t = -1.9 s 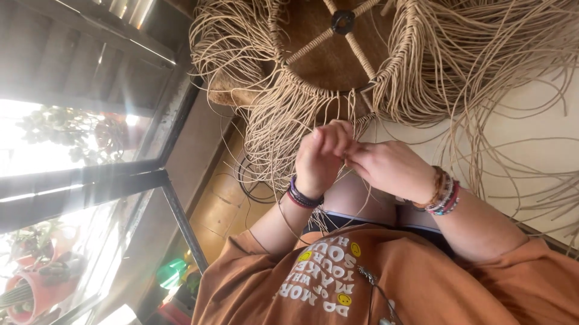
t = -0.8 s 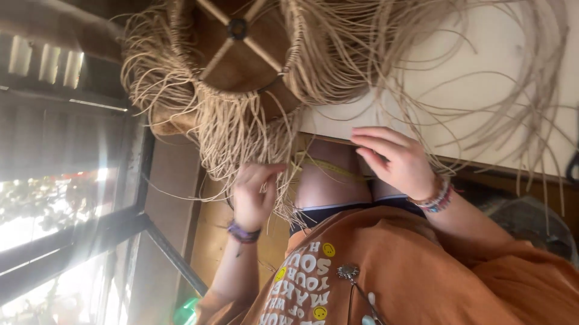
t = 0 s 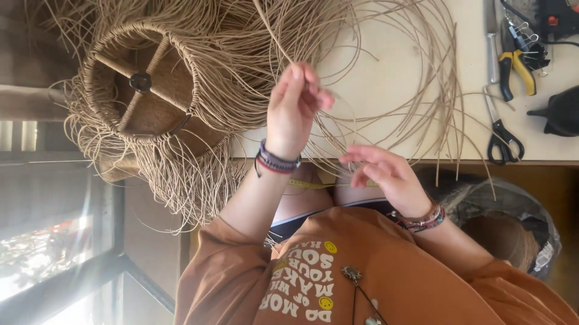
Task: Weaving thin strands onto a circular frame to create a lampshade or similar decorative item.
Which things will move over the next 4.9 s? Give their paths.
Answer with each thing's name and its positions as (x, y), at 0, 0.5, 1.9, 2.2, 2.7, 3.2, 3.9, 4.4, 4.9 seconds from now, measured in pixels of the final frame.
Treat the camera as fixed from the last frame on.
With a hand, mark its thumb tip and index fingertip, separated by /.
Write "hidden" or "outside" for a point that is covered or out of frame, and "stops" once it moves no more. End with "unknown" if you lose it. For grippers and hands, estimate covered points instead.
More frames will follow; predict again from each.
tan paper cord strand: (282, 51) (228, 46) (346, 167) (307, 235) (318, 220) (319, 269) (349, 280) (363, 276) (350, 270)
left hand: (293, 70)/(313, 79) (261, 144)/(264, 164) (297, 214)/(298, 215) (272, 163)/(296, 150) (272, 154)/(286, 170) (273, 178)/(284, 197) (292, 176)/(325, 174) (301, 176)/(333, 189) (277, 150)/(307, 131)
right hand: (366, 167)/(347, 151) (444, 129)/(433, 131) (345, 130)/(325, 131) (325, 162)/(312, 168) (304, 194)/(290, 180) (346, 142)/(331, 144) (295, 198)/(301, 225) (311, 194)/(308, 203) (316, 168)/(313, 180)

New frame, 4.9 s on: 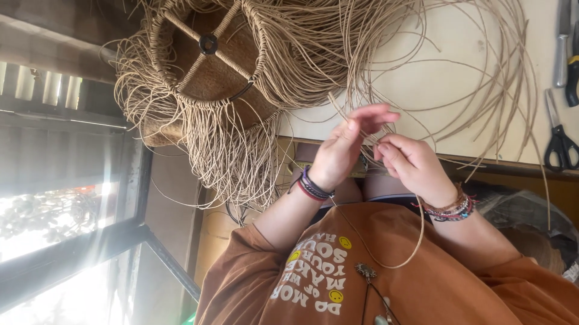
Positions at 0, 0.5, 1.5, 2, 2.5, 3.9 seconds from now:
tan paper cord strand: (416, 248) (418, 258) (400, 179) (372, 160) (362, 162) (239, 99)
left hand: (353, 119)/(386, 103) (345, 138)/(306, 101) (410, 215)/(403, 148) (333, 167)/(318, 165) (309, 164)/(311, 170) (257, 114)/(235, 94)
right hand: (382, 145)/(375, 158) (392, 144)/(386, 162) (406, 178)/(404, 179) (437, 167)/(440, 169) (428, 164)/(433, 173) (232, 78)/(233, 84)

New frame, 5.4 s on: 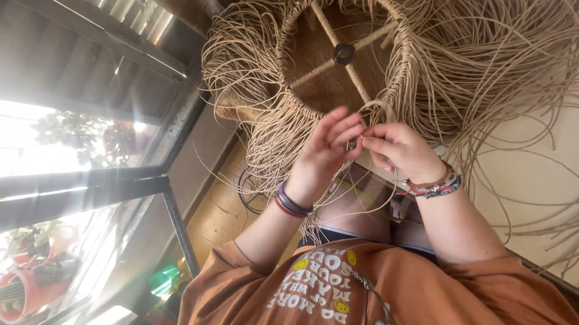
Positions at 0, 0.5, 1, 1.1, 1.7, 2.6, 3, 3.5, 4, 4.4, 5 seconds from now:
tan paper cord strand: (366, 135) (354, 136) (352, 136) (348, 145) (350, 127) (331, 134) (320, 136) hidden hidden hidden hidden
tan paper cord strand: hidden hidden hidden hidden hidden hidden hidden hidden (473, 161) (487, 161) (436, 289)
left hand: (342, 149)/(344, 108) (313, 261)/(321, 215) (325, 139)/(348, 157) (319, 105)/(326, 137) (301, 54)/(306, 90) (306, 142)/(315, 172) (281, 142)/(288, 163) (356, 213)/(358, 231) (471, 174)/(457, 172) (462, 165)/(477, 176) (413, 218)/(415, 237)
right hand: (367, 139)/(359, 146) (357, 140)/(350, 140) (358, 137)/(352, 129) (355, 136)/(353, 135) (359, 143)/(366, 150) (347, 129)/(346, 110) (332, 119)/(345, 115) (398, 192)/(398, 172) (515, 263)/(506, 256) (496, 287)/(475, 241) (563, 267)/(516, 237)

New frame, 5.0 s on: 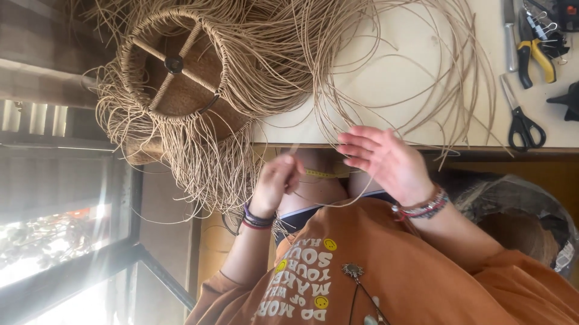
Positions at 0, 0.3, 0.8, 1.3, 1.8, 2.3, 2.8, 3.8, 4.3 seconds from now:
tan paper cord strand: (339, 205) (338, 175) (342, 117) (370, 148) (371, 146) (338, 194) (350, 197) (355, 225) (349, 232)
left hand: (289, 157)/(302, 172) (318, 179)/(325, 182) (336, 128)/(343, 137) (357, 166)/(354, 163) (363, 171)/(362, 165) (328, 139)/(342, 131) (348, 142)/(356, 151) (323, 129)/(340, 126) (330, 112)/(338, 109)
right hand: (389, 129)/(352, 127) (358, 122)/(344, 143) (329, 167)/(334, 161) (376, 119)/(354, 123) (371, 124)/(349, 128) (354, 145)/(342, 166) (346, 135)/(335, 146) (348, 130)/(336, 139) (341, 124)/(333, 134)

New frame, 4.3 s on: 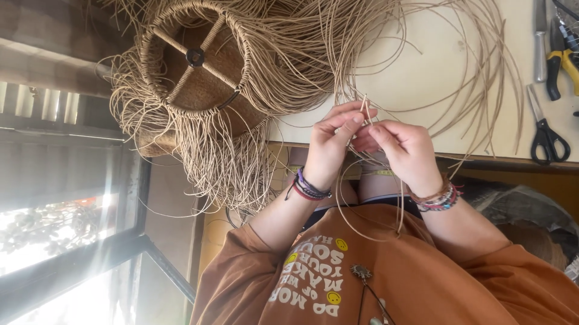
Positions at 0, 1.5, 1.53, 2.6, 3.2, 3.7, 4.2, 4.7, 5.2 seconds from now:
tan paper cord strand: (373, 238) (308, 179) (307, 183) (362, 149) (364, 149) (363, 149) (347, 163) (283, 157) (233, 106)
left hand: (359, 114)/(368, 112) (393, 185)/(391, 151) (381, 186)/(381, 164) (324, 151)/(325, 151) (319, 149)/(324, 151) (322, 153)/(323, 154) (313, 178)/(320, 170) (251, 194)/(244, 162) (242, 124)/(222, 99)
right hand: (370, 127)/(360, 137) (392, 181)/(391, 188) (394, 184)/(395, 190) (419, 151)/(408, 148) (427, 155)/(426, 157) (411, 153)/(421, 154) (413, 137)/(399, 135) (299, 119)/(288, 118) (218, 86)/(218, 89)

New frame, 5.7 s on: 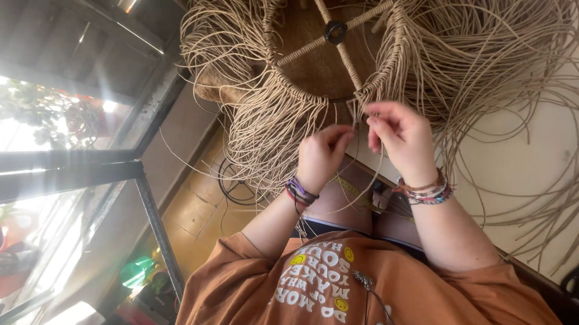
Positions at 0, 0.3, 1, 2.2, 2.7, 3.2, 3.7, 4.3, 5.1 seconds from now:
tan paper cord strand: (356, 126) (360, 142) (397, 96) (345, 110) (341, 110) (332, 126) (312, 129) hidden hidden
left hand: (352, 134)/(353, 131) (365, 120)/(366, 123) (330, 125)/(335, 100) (311, 47)/(306, 83) (285, 29)/(290, 64) (311, 148)/(315, 173) (288, 154)/(298, 174) (355, 209)/(353, 224) (480, 132)/(458, 135)
right hand: (372, 119)/(365, 109) (366, 130)/(364, 122) (361, 122)/(357, 130) (350, 122)/(360, 134) (348, 125)/(352, 135) (340, 171)/(340, 169) (326, 111)/(338, 101) (476, 206)/(478, 199) (494, 229)/(497, 222)

